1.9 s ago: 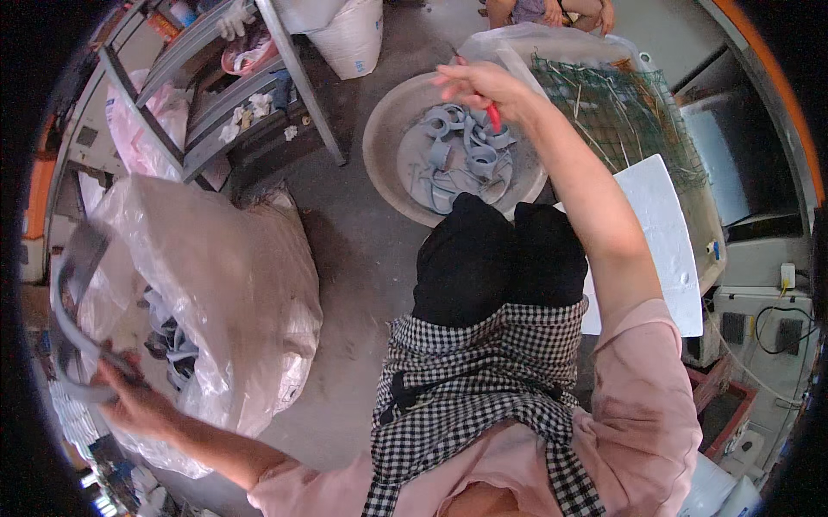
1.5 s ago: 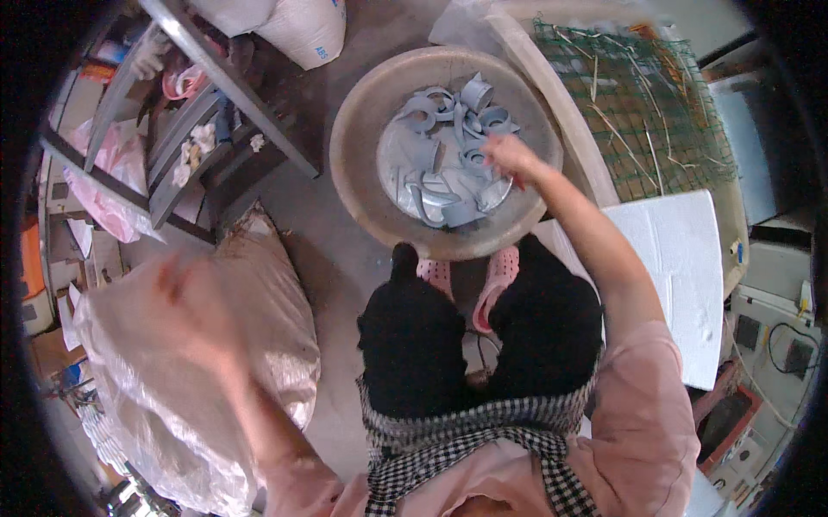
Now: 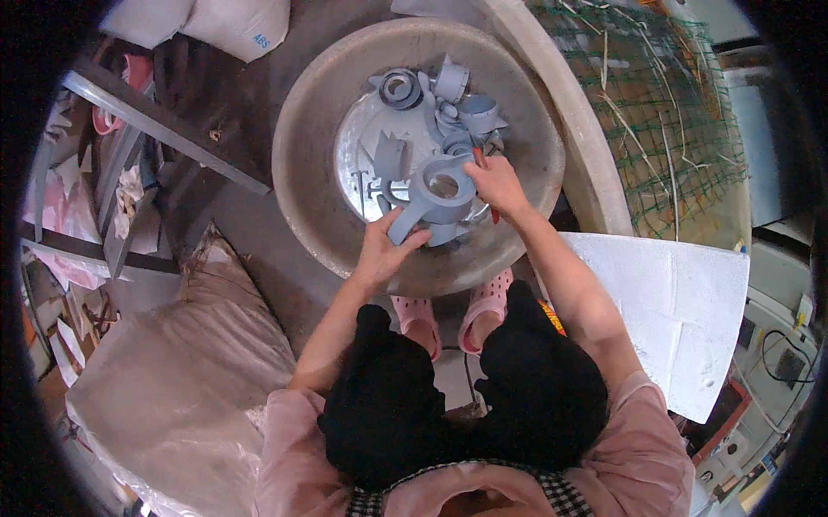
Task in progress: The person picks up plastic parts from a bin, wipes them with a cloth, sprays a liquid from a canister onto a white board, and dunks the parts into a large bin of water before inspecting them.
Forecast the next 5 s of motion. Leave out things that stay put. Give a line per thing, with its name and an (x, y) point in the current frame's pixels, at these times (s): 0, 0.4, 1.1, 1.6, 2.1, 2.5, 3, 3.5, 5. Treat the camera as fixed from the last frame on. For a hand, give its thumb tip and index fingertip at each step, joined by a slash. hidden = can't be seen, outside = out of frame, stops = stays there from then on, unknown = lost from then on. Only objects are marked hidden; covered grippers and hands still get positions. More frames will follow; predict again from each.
red-handled knife: (485, 178) (474, 189) (457, 178) (477, 173) (477, 117) (528, 100) (556, 98) (487, 98) (442, 183)
grey plastic handled part: (436, 194) (331, 181) (348, 172) (347, 194) (332, 208) (302, 234) (137, 478) (166, 488) hidden
grey plastic handled part: (392, 159) (392, 159) (401, 143) (385, 141) (357, 144) (336, 168) (69, 399) (138, 463) hidden
grey plastic handled part: (480, 114) (480, 114) (480, 114) (480, 114) (455, 117) (519, 143) (513, 143) (450, 189) hidden
left hand: (427, 236)/(418, 220) (319, 207)/(328, 230) (359, 193)/(380, 186) (347, 184)/(372, 203) (322, 193)/(351, 207) (292, 209)/(321, 230) (149, 486)/(171, 468) (146, 477)/(162, 468) (409, 257)/(415, 240)
right hand: (463, 166)/(472, 178) (421, 161)/(437, 168) (437, 131)/(440, 134) (445, 130)/(443, 130) (475, 126)/(478, 116) (504, 108)/(520, 113) (526, 95)/(512, 109) (485, 83)/(435, 129) (444, 203)/(452, 179)

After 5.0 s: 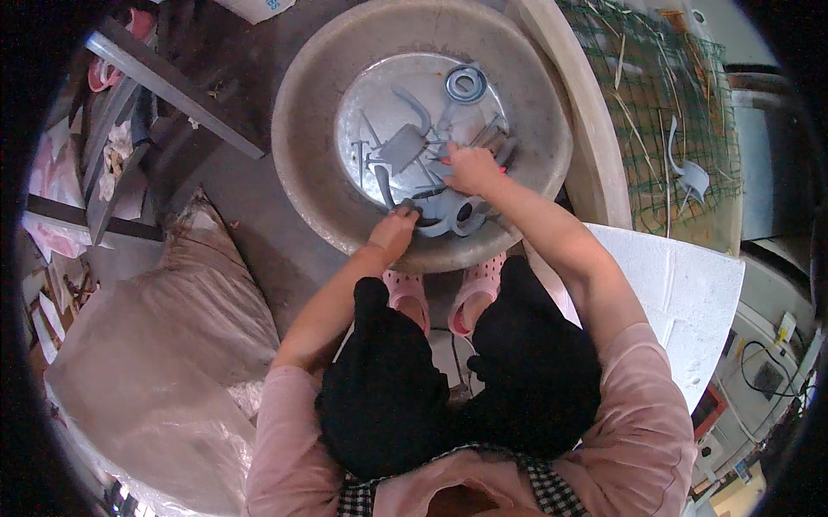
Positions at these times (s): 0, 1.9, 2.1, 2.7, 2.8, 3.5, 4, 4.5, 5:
red-handled knife: (448, 159) (481, 79) (490, 96) (521, 172) (522, 173) (470, 111) (442, 147) (443, 130) (424, 214)
grey plastic handled part: (437, 211) (346, 142) (357, 143) (227, 205) (213, 224) hidden hidden hidden hidden
grey plastic handled part: (464, 85) (447, 91) (418, 83) (401, 153) (410, 163) hidden hidden hidden hidden
grey plastic handled part: (404, 145) (404, 145) (404, 145) (404, 145) (404, 145) (404, 145) (413, 139) (347, 101) (289, 203)
left hand: (405, 231)/(412, 214) (353, 139)/(370, 146) (369, 120)/(389, 120) (319, 219)/(380, 211) (315, 255)/(384, 252) (123, 470)/(126, 459) (123, 458)/(127, 471) (190, 371)/(182, 333) (202, 347)/(249, 307)
right hand: (448, 179)/(457, 156) (456, 89)/(459, 88) (454, 108)/(450, 99) (467, 67)/(464, 78) (451, 77)/(455, 107) (432, 149)/(456, 132) (407, 163)/(396, 146) (380, 69)/(392, 94) (317, 145)/(346, 182)

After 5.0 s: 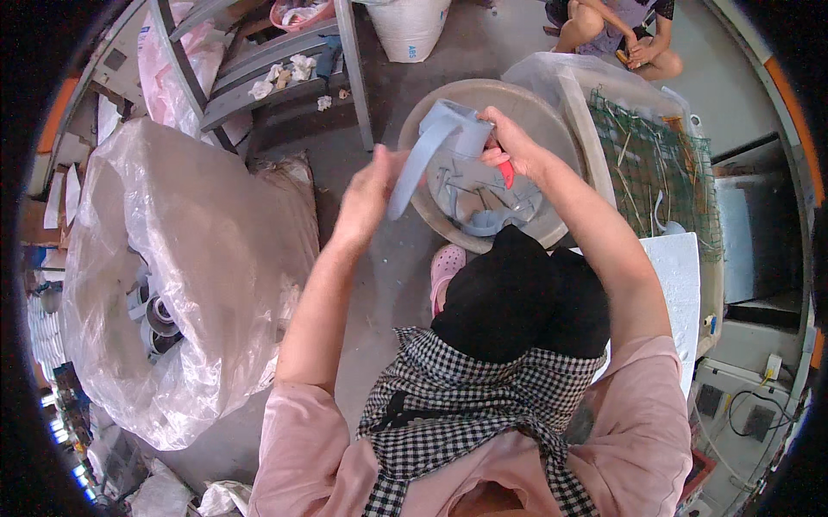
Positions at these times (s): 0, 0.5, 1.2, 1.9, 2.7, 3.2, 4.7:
red-handled knife: (506, 169) (487, 181) (507, 155) (365, 77) (323, 69) (323, 69) hidden
white wiping cloth: (301, 66) (301, 66) (301, 66) (295, 68) (324, 90) (498, 173) (589, 364)
orange spray can: hidden hidden hidden hidden hidden (583, 340) (636, 335)
grey plastic handled part: (450, 133) (429, 146) (72, 301) hidden hidden hidden hidden
left hand: (385, 153)/(408, 164) (393, 185)/(394, 216) (81, 287)/(70, 311) (300, 77)/(296, 68) (319, 95)/(314, 90) (493, 164)/(498, 154) (576, 358)/(587, 351)
right hand: (476, 114)/(480, 136) (454, 123)/(472, 146) (491, 125)/(486, 132) (365, 81)/(362, 62) (338, 73)/(336, 69) (567, 206)/(573, 186) (650, 320)/(670, 309)

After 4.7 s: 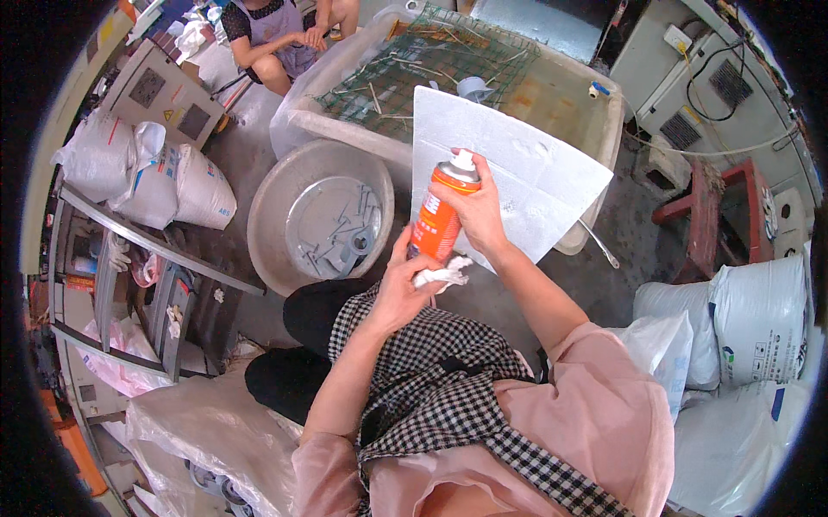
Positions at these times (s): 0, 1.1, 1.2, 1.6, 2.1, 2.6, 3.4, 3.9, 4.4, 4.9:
white wiping cloth: (442, 273) (387, 191) (391, 194) (393, 207) (401, 208) (400, 211) (341, 202) (325, 190) (349, 171) (366, 143)
orange spray can: (442, 211) (430, 230) (432, 228) (427, 234) (432, 234) (432, 236) (452, 262) (460, 268) stops
left hand: (435, 279)/(433, 266) (389, 190)/(387, 187) (392, 193)/(392, 191) (393, 204)/(392, 204) (396, 207)/(395, 206) (398, 209)/(397, 207) (333, 195)/(343, 191) (316, 184)/(322, 175) (340, 162)/(350, 153) (363, 156)/(369, 149)
right hand: (430, 190)/(452, 156) (406, 222)/(402, 184) (409, 220)/(404, 185) (409, 231)/(402, 196) (411, 234)/(403, 200) (413, 236)/(404, 202) (448, 274)/(452, 248) (465, 281)/(469, 245) (386, 157)/(381, 129) (489, 101)/(469, 81)

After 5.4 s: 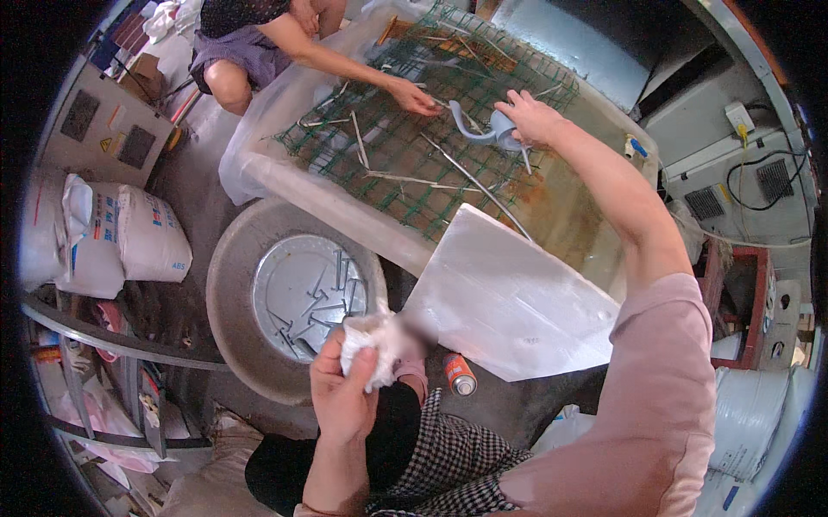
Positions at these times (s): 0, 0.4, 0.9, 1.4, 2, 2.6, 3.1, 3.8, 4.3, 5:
white wiping cloth: (371, 348) (351, 246) (283, 271) (264, 314) (305, 342) (328, 339) (325, 373) (313, 396) (316, 398) (334, 383)
long metal rod: (492, 196) (492, 196) (492, 196) (492, 196) (492, 196) (492, 196) (550, 250) (653, 331) (636, 328) (573, 259)
grey plastic handled part: (502, 129) (516, 114) (312, 221) (272, 264) (569, 151) (538, 202) (523, 191) (550, 206) (535, 191) hidden
left hand: (362, 346)/(363, 319) (341, 250)/(347, 225) (282, 277)/(287, 266) (259, 311)/(266, 303) (299, 351)/(299, 321) (322, 351)/(322, 322) (321, 385)/(317, 352) (310, 411)/(305, 382) (311, 411)/(307, 380) (330, 393)/(327, 363)
right hand: (519, 134)/(502, 104) (536, 108)/(529, 112) (308, 236)/(309, 199) (285, 273)/(279, 255) (577, 150)/(582, 137) (548, 210)/(552, 191) (566, 301)/(565, 288) (663, 368)/(663, 356) (629, 336)/(628, 325) (570, 277)/(563, 261)

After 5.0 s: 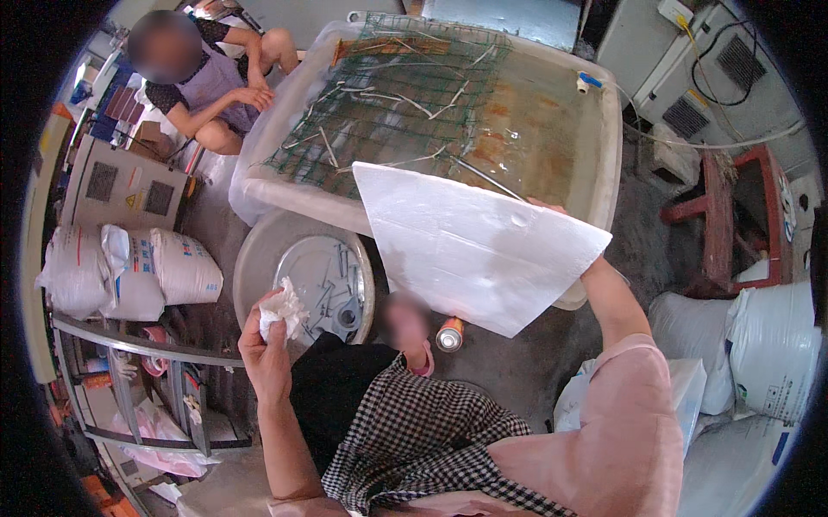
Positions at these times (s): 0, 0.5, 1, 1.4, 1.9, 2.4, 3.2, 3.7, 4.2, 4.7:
white wiping cloth: (283, 311) (270, 325) (266, 318) (255, 341) (256, 345) (251, 331) (253, 347) (269, 363) (245, 374) (216, 362)
long metal rod: (511, 193) (591, 218) (612, 255) (618, 193) (604, 162) (597, 274) hidden hidden hidden hidden
grey plastic handled part: hidden hidden hidden hidden hidden hidden (282, 359) (358, 318) (304, 296) (272, 327)
left hand: (278, 317)/(278, 297) (269, 329)/(271, 314) (259, 314)/(266, 303) (246, 339)/(250, 328) (244, 342)/(253, 330) (234, 338)/(245, 325) (243, 348)/(250, 334) (261, 364)/(267, 354) (242, 377)/(245, 366) (229, 371)/(220, 365)
right hand: (531, 217)/(525, 204) (641, 254)/(640, 243) (623, 254)/(620, 239) (651, 207)/(648, 191) (667, 207)/(664, 195) (634, 217)/(634, 208) (256, 347)/(242, 336) (367, 303)/(347, 301) (311, 292)/(289, 289) (281, 321)/(259, 317)

